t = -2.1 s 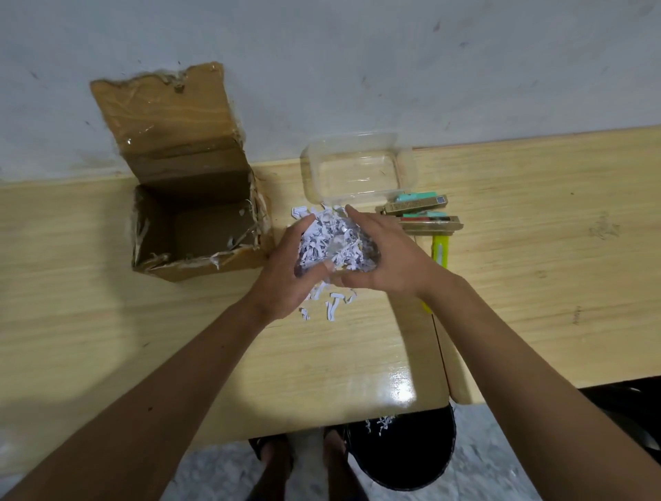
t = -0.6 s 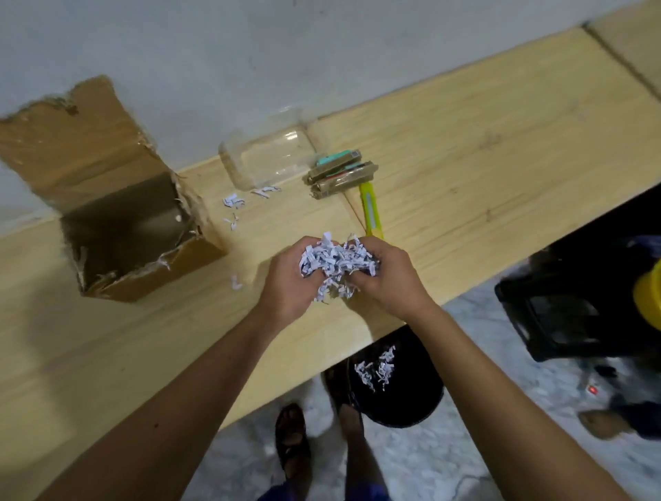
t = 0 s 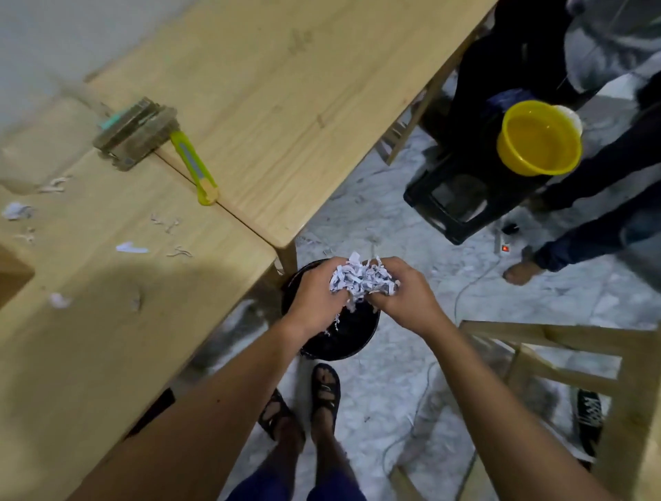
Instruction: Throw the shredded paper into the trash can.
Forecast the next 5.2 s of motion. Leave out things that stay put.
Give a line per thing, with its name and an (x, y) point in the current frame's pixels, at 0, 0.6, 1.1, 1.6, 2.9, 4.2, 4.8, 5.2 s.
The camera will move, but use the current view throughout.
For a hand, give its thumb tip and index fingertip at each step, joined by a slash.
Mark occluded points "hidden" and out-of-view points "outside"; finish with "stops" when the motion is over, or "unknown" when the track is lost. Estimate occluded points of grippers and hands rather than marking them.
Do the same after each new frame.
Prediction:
bunch of white shredded paper: (362, 279) (327, 312) stops
small white paper scraps: (145, 248) (145, 248) (145, 248) (145, 248) (120, 278) hidden hidden hidden
left hand: (347, 291)/(352, 266) (347, 301)/(344, 270) (241, 255)/(228, 225) (43, 349)/(14, 324) (52, 347)/(26, 316) (228, 249)/(215, 220) (85, 309)/(53, 290) (77, 312)/(35, 293)
right hand: (371, 296)/(367, 267) (370, 309)/(367, 283) (285, 255)/(279, 226) (161, 266)/(127, 240) (130, 299)/(116, 303) (350, 302)/(340, 296) (153, 259)/(144, 234) (26, 238)/(20, 187)

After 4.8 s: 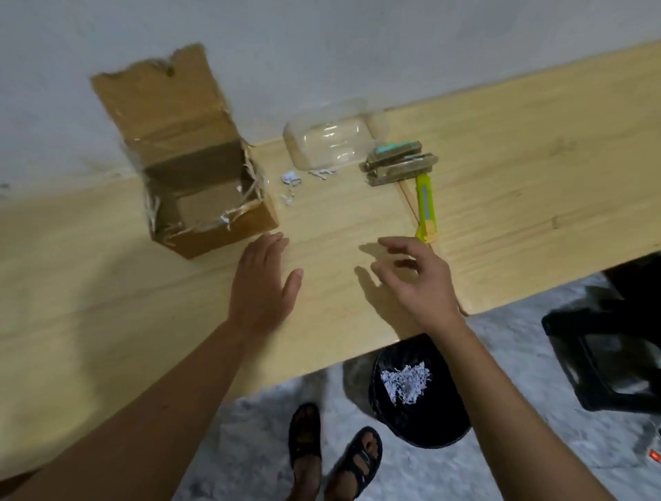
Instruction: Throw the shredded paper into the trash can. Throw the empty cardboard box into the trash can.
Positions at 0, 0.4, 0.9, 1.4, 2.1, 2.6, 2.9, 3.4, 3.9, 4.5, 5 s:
brown cardboard box: (205, 198) (205, 198) (205, 198) (205, 198) (205, 198) (205, 198) (205, 198) (205, 198) (239, 186) (241, 197) (280, 173)
small white paper scraps: (296, 179) (296, 179) (282, 193) (298, 219) (488, 359) (498, 409) hidden hidden hidden hidden hidden
left hand: (298, 271)/(284, 244) (291, 269)/(273, 240) (291, 270)/(273, 239) (291, 273)/(273, 240) (427, 295)/(428, 268) (431, 299)/(434, 273) (425, 291)/(431, 271) (209, 189)/(206, 163) (138, 154)/(114, 151) (160, 193)/(136, 175) (205, 156)/(183, 132)
right hand: (376, 265)/(380, 243) (296, 202)/(310, 166) (279, 211)/(276, 176) (300, 220)/(294, 219) (479, 354)/(477, 350) (484, 410)/(486, 398) (489, 382)/(489, 373) (305, 220)/(312, 190) (193, 162)/(232, 113) (233, 170)/(240, 141) (276, 140)/(297, 117)

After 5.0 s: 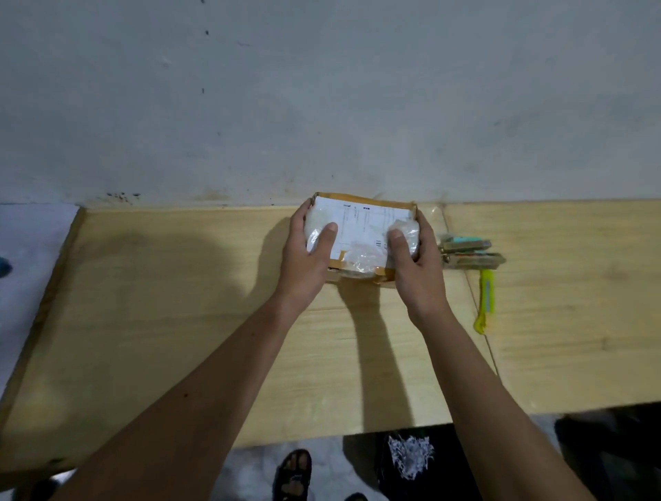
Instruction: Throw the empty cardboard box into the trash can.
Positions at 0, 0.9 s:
brown cardboard box: (362, 238) (545, 482)
left hand: (331, 225)/(315, 200) (584, 486)/(565, 440)
right hand: (395, 228)/(410, 210) outside

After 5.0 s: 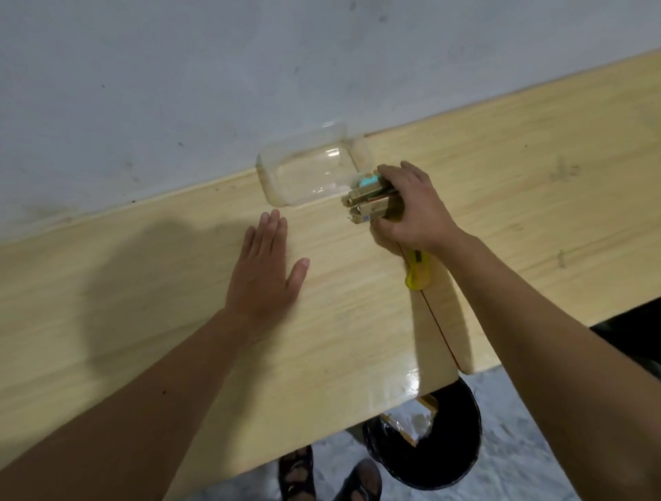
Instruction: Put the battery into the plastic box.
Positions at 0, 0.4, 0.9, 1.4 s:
battery packs in cardboard: (378, 198) (376, 199) (354, 155) (308, 173)
right hand: (377, 221)/(383, 171) (371, 224)/(376, 176) (343, 186)/(347, 126) (309, 188)/(305, 149)

